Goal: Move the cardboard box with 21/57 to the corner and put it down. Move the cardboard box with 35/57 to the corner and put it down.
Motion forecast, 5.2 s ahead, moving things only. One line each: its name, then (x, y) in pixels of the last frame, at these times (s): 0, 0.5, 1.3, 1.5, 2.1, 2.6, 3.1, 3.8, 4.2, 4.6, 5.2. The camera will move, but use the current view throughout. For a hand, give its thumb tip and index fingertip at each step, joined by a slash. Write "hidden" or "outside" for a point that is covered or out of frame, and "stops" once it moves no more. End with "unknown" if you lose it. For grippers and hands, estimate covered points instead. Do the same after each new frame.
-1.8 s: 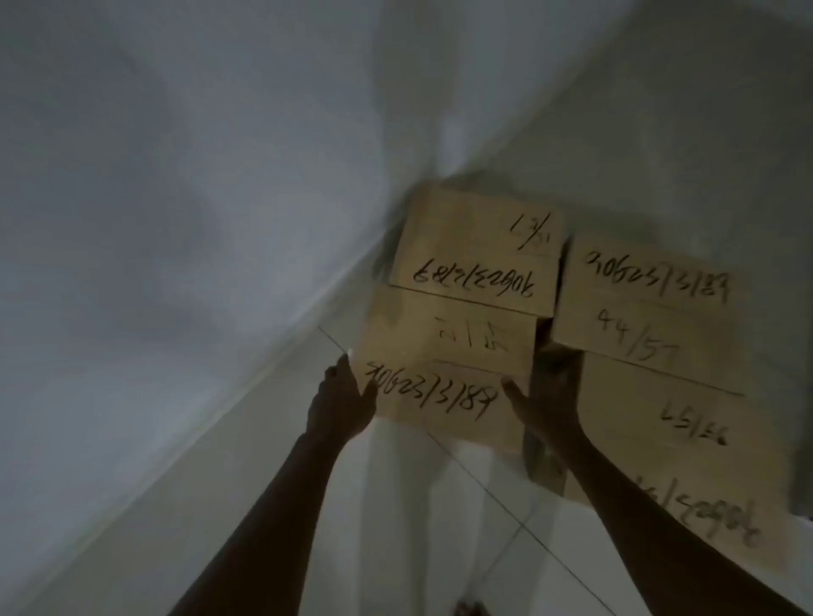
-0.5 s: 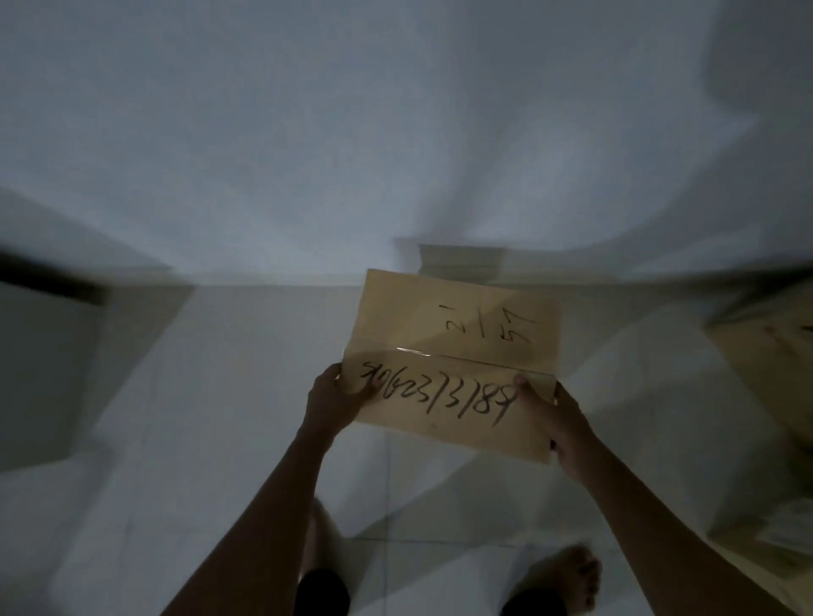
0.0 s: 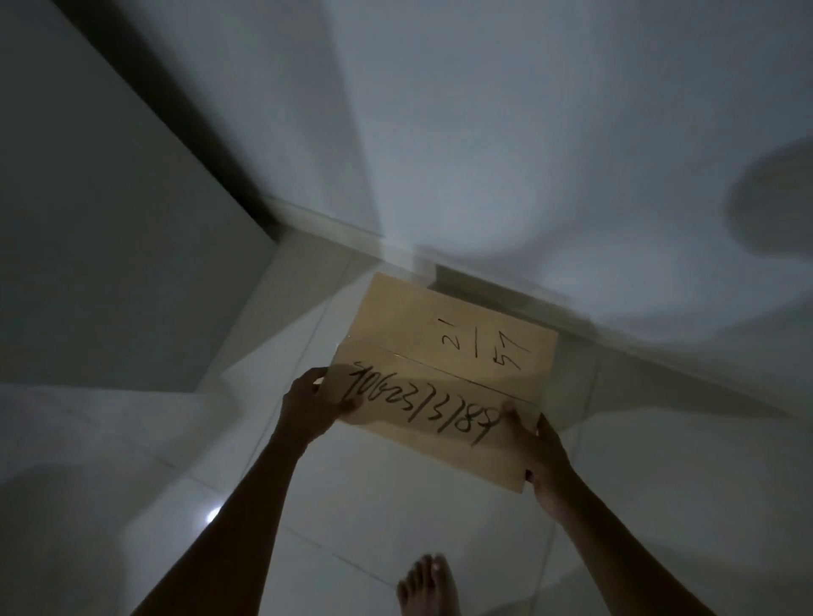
cardboard box marked 21/57: (438, 378) (368, 303) (324, 277) (312, 263) stops
cardboard box marked 35/57: outside outside outside outside outside outside outside outside hidden hidden (337, 238)
left hand: (363, 403)/(337, 375) (278, 307)/(259, 309) (269, 306)/(239, 289) (324, 326)/(298, 298) outside/(769, 454) outside outside unknown
right hand: (501, 401)/(510, 396) (373, 299)/(398, 302) (357, 289)/(387, 295) (423, 323)/(453, 322) outside outside outside unknown

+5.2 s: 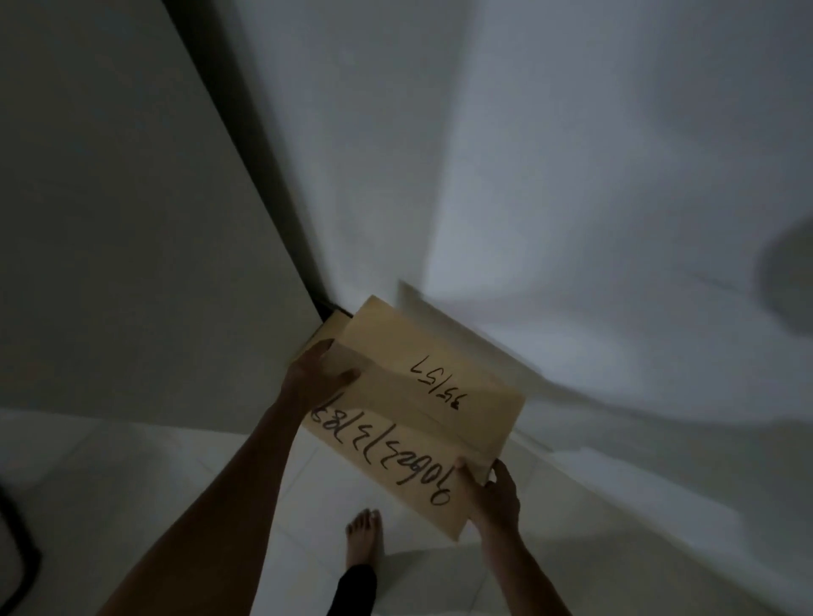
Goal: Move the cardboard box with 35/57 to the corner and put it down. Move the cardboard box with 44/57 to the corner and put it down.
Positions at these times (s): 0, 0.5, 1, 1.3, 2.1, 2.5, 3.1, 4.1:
cardboard box marked 35/57: (409, 414) (363, 370) (363, 359) (364, 358) (353, 346) stops
left hand: (361, 370)/(338, 346) (323, 339)/(308, 322) (321, 330)/(304, 316) (318, 332)/(307, 316) (345, 361)/(339, 335) (536, 512)/(507, 440) outside outside
right hand: (451, 456)/(474, 459) (383, 395)/(406, 392) (380, 380)/(399, 376) (379, 379)/(400, 376) (416, 370)/(445, 370) (647, 550)/(690, 544) unknown

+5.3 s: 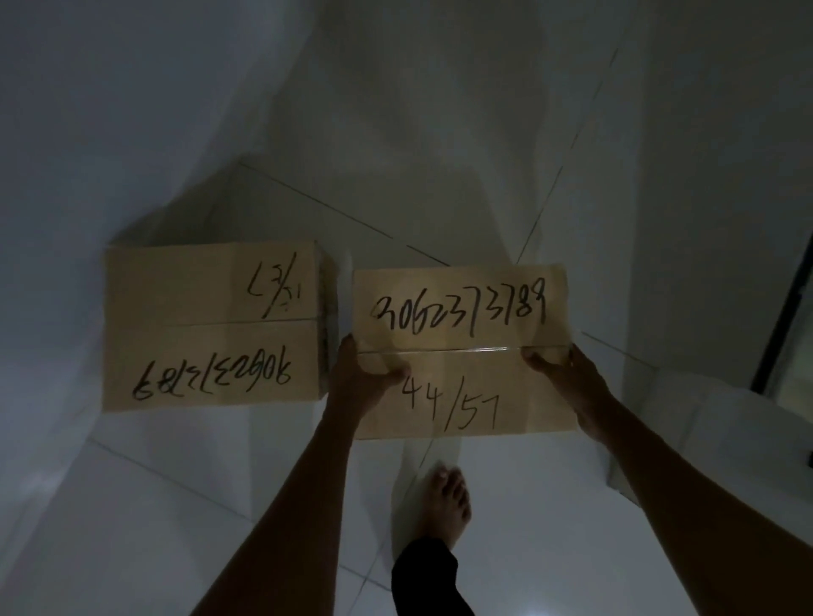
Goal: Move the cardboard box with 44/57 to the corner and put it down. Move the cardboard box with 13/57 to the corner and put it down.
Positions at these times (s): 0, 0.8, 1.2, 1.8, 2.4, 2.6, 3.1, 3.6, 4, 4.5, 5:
cardboard box marked 44/57: (462, 351) hidden hidden hidden outside outside outside outside stops

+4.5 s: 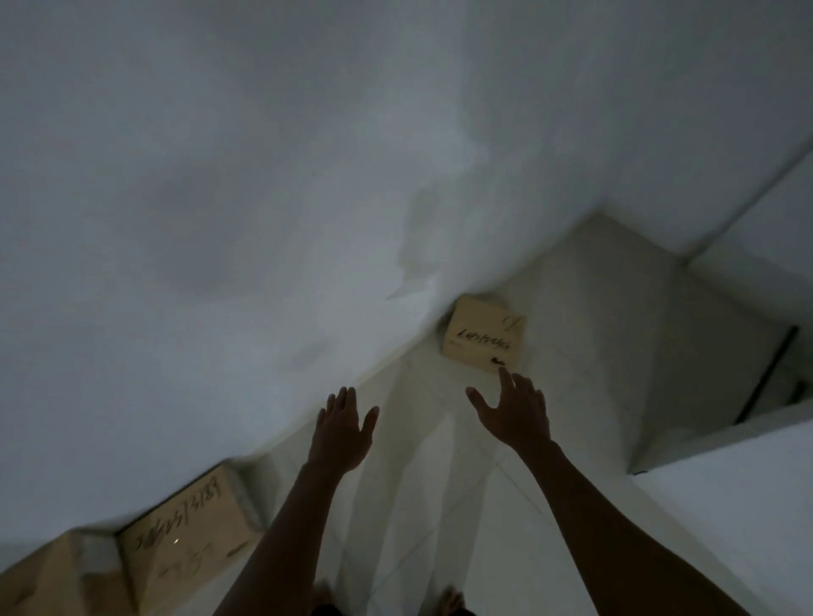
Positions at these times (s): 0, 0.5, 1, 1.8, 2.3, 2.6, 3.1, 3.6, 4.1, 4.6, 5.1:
cardboard box marked 13/57: (484, 333) (484, 333) (484, 333) (481, 345) (482, 324) (454, 327) (358, 404) (246, 498) (215, 522) (204, 515) (193, 516)
left hand: (375, 407)/(349, 386) (473, 318)/(450, 307) (470, 299)/(455, 296) (471, 321)/(453, 321) (469, 291)/(442, 301) (443, 304)/(410, 320) (331, 420)/(297, 442) (143, 557)/(122, 575) (124, 574)/(97, 590) (137, 566)/(95, 579) (131, 577)/(99, 570)
right hand: (470, 388)/(504, 368) (551, 324)/(577, 322) (525, 310)/(541, 318) (506, 335)/(517, 344) (525, 292)/(539, 299) (508, 295)/(520, 299) (406, 372)/(417, 363) (236, 487)/(266, 469) (200, 515)/(229, 496) (197, 514)/(214, 493) (191, 515)/(215, 490)

